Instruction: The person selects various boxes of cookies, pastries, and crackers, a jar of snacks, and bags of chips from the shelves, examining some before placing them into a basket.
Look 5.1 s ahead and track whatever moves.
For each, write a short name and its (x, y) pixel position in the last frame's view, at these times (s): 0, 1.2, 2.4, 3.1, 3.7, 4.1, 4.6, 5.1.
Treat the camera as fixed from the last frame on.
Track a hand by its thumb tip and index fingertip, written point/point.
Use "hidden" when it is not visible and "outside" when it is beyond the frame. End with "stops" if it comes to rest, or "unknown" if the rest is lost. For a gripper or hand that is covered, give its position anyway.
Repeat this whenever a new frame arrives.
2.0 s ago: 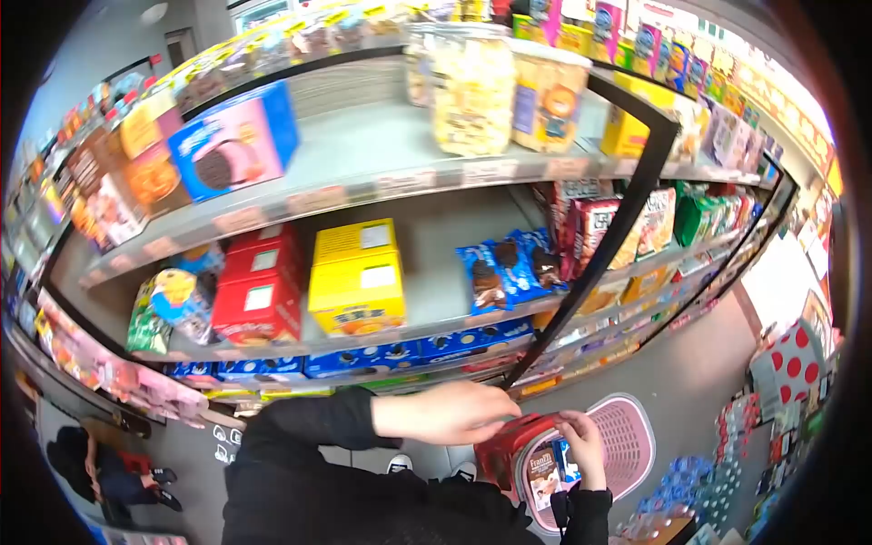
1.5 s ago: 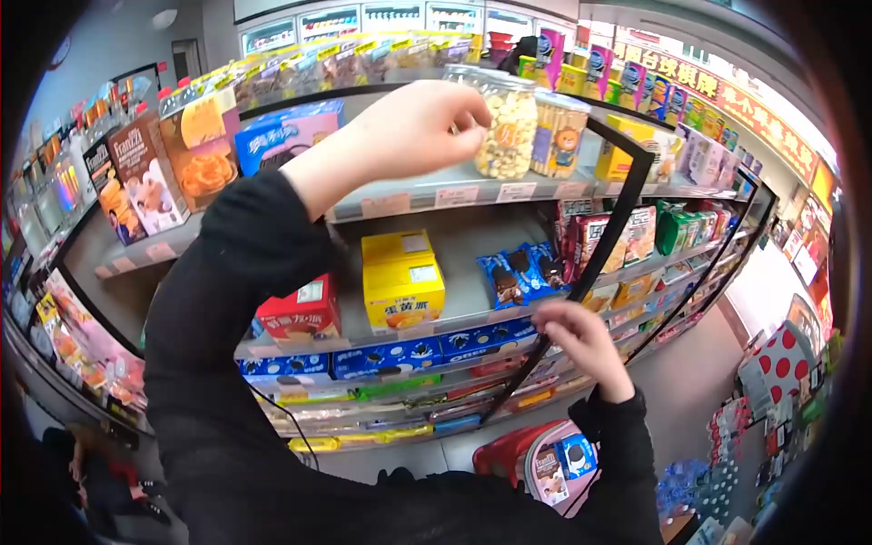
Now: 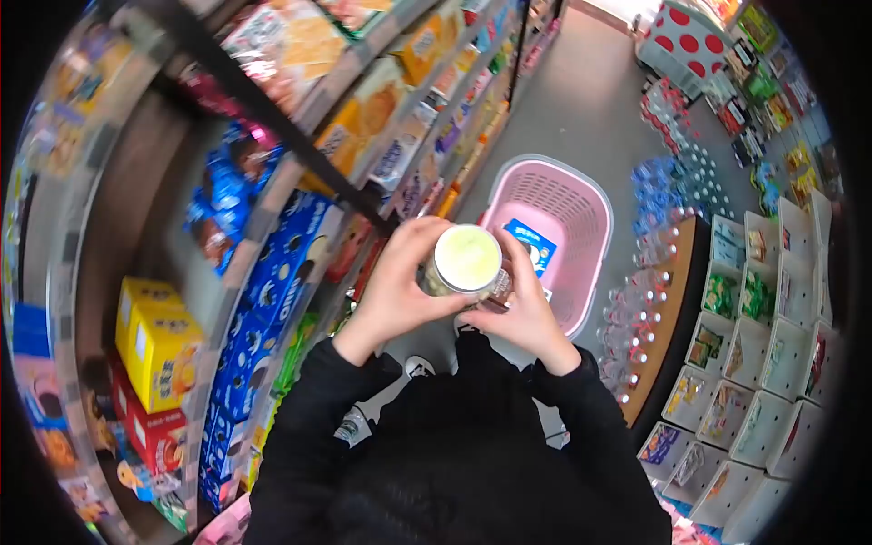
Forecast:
clear snack jar with yellow-green lid: (463, 266) (524, 204) (528, 213) stops
left hand: (465, 296)/(456, 232) (508, 226)/(508, 203) (490, 278)/(498, 266) (520, 254)/(521, 242) (526, 270)/(529, 257) (531, 277)/(538, 266) (488, 272)/(494, 260) (480, 284)/(485, 273)
right hand: (462, 322)/(495, 233) (521, 210)/(531, 193) (568, 368)/(574, 365) (453, 445)/(444, 426) outside unknown

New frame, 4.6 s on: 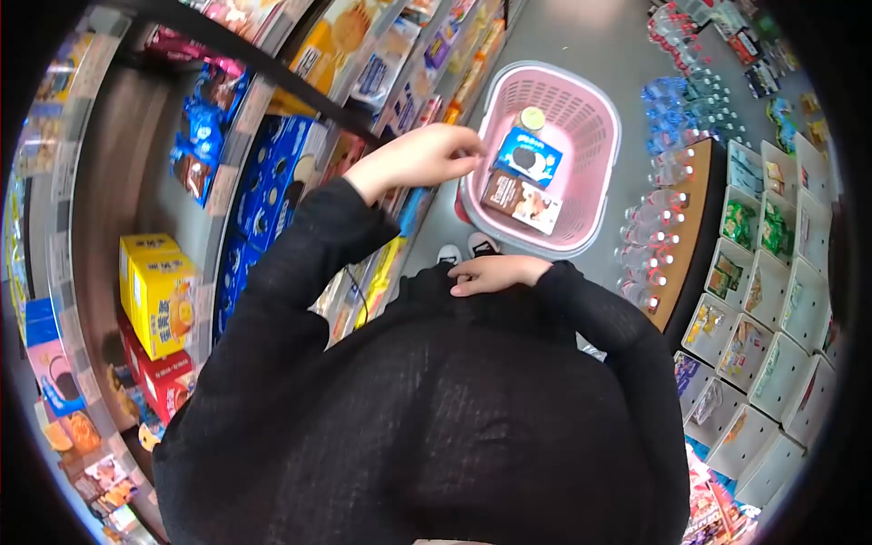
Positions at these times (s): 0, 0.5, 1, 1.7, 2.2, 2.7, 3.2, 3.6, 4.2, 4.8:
biscuit stick tub with cartoon lion label: hidden hidden hidden hidden hidden hidden hidden (410, 20) (568, 115) (555, 134)
left hand: (476, 164)/(482, 153) (467, 177)/(474, 168) (460, 180)/(466, 167) (445, 188)/(450, 167) unknown
right hand: (455, 293)/(453, 276) (469, 249)/(469, 246) (513, 319)/(527, 314) (545, 250)/(558, 241) unknown

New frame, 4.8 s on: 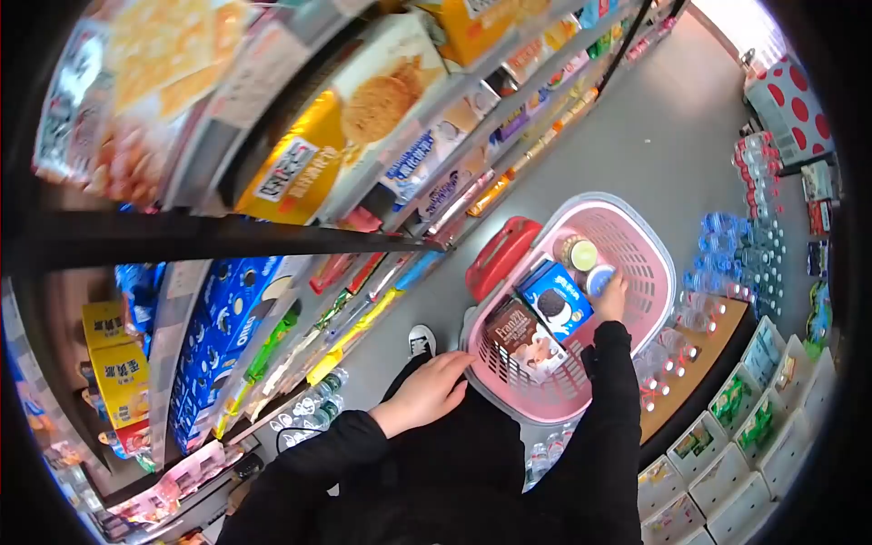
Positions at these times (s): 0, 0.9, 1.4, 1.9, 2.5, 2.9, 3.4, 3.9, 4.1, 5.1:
clear cookie jar with blue lid: hidden hidden hidden hidden (485, 493) (604, 382) (596, 327) (602, 310) (603, 311) (601, 325)

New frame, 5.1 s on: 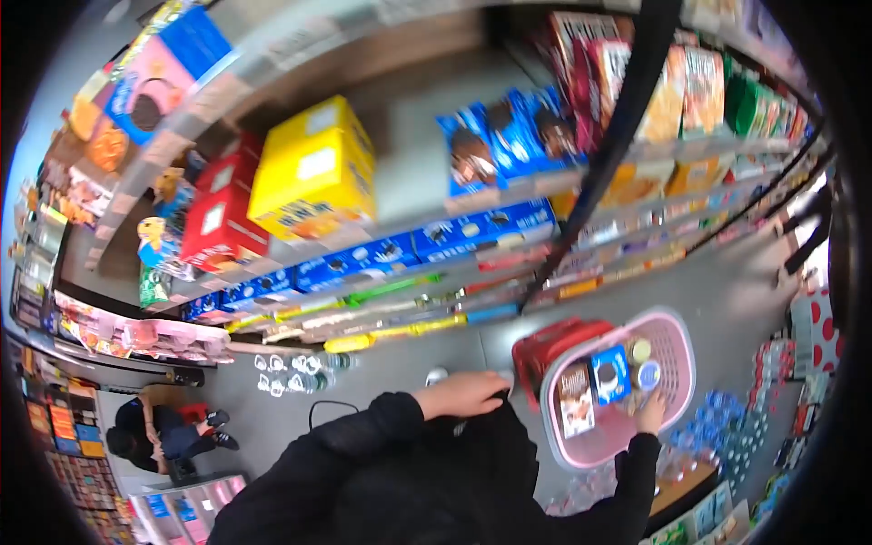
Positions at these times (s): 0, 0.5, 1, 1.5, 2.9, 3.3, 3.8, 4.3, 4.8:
blue chocolate cookie packet: (469, 153) (469, 153) (457, 141) (531, 318) (574, 387) stops
yellow custard pie box: (311, 188) (311, 188) (311, 188) (311, 188) (311, 188) (311, 188) (300, 246) (508, 365) (621, 370)
left hand: (498, 404)/(506, 388) (382, 329)/(395, 301) (437, 142)/(445, 149) (533, 342)/(533, 299) (350, 313)/(351, 278) (280, 255)/(246, 208) (267, 312)/(224, 250) (471, 366)/(474, 327) (597, 389)/(602, 361)
right hand: (642, 407)/(660, 386) (517, 293)/(526, 255) (446, 171)/(471, 153) (526, 374)/(554, 339) (536, 319)/(535, 291) (340, 230)/(343, 174) (326, 319)/(296, 266) (520, 397)/(556, 358) (630, 390)/(630, 385)

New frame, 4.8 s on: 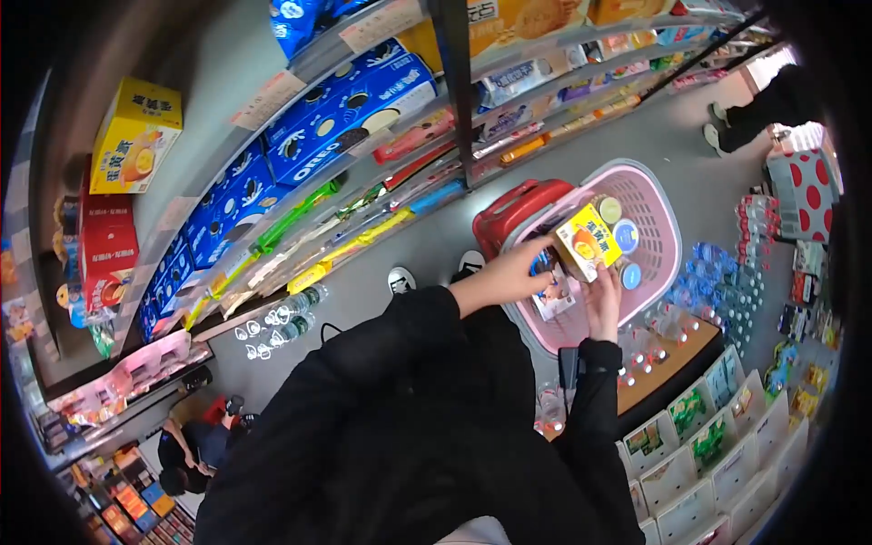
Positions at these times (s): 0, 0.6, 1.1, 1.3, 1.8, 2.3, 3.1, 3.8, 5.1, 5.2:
red Choco Pie box: (109, 279) (109, 279) (109, 279) (109, 279) (100, 306) (389, 266) (615, 289) (601, 288) hidden hidden
left hand: (555, 280)/(556, 240) (367, 299)/(372, 274) (117, 351)/(100, 337) (112, 332)/(90, 322) (122, 360)/(88, 344) (346, 301)/(335, 251) (525, 294)/(534, 266) (477, 278)/(483, 264) (305, 303)/(311, 277) (234, 314)/(239, 288)
right hand: (604, 266)/(604, 258) (582, 218)/(608, 200) (134, 319)/(97, 288) (121, 311)/(86, 287) (119, 351)/(72, 333) (398, 306)/(423, 248) (616, 308)/(635, 305) (601, 289)/(631, 276) (590, 223)/(609, 207) (552, 210)/(571, 178)

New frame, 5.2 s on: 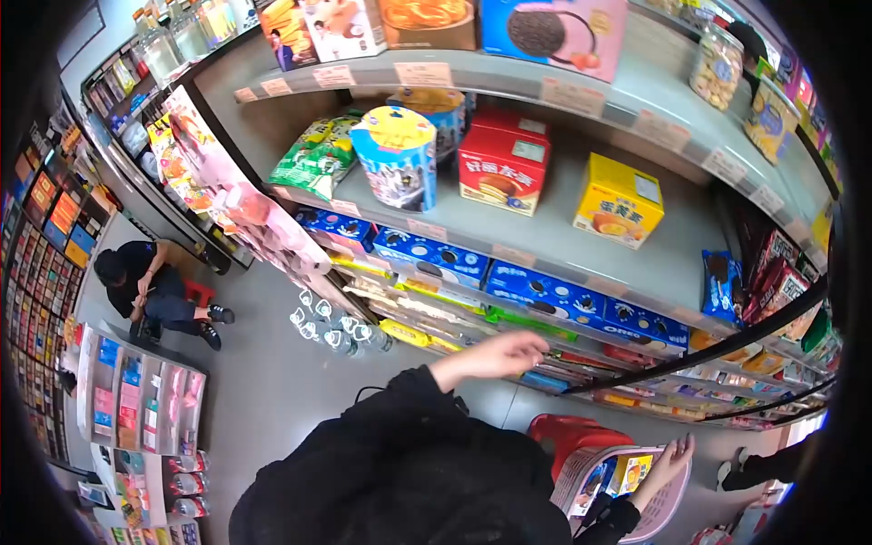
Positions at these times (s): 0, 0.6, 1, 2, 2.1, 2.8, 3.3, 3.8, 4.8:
blue snack pouch with fries picture: (396, 158) (396, 158) (392, 154) (577, 425) (588, 450) (602, 510) (596, 508) (580, 507) (429, 473)
left hand: (535, 361)/(547, 350) (360, 202)/(332, 157) (388, 187)/(372, 143) (547, 440)/(561, 394) (562, 461)/(580, 427) (575, 466)/(578, 454) (551, 423)/(553, 410) (378, 280)/(386, 264) (296, 175)/(307, 165)
right hand: (675, 444)/(690, 435) (446, 240)/(473, 187) (405, 196)/(431, 159) (563, 452)/(587, 436) (581, 464)/(595, 453) (598, 518)/(605, 514) (613, 506)/(628, 503) (551, 342)/(562, 318) (323, 189)/(331, 183)

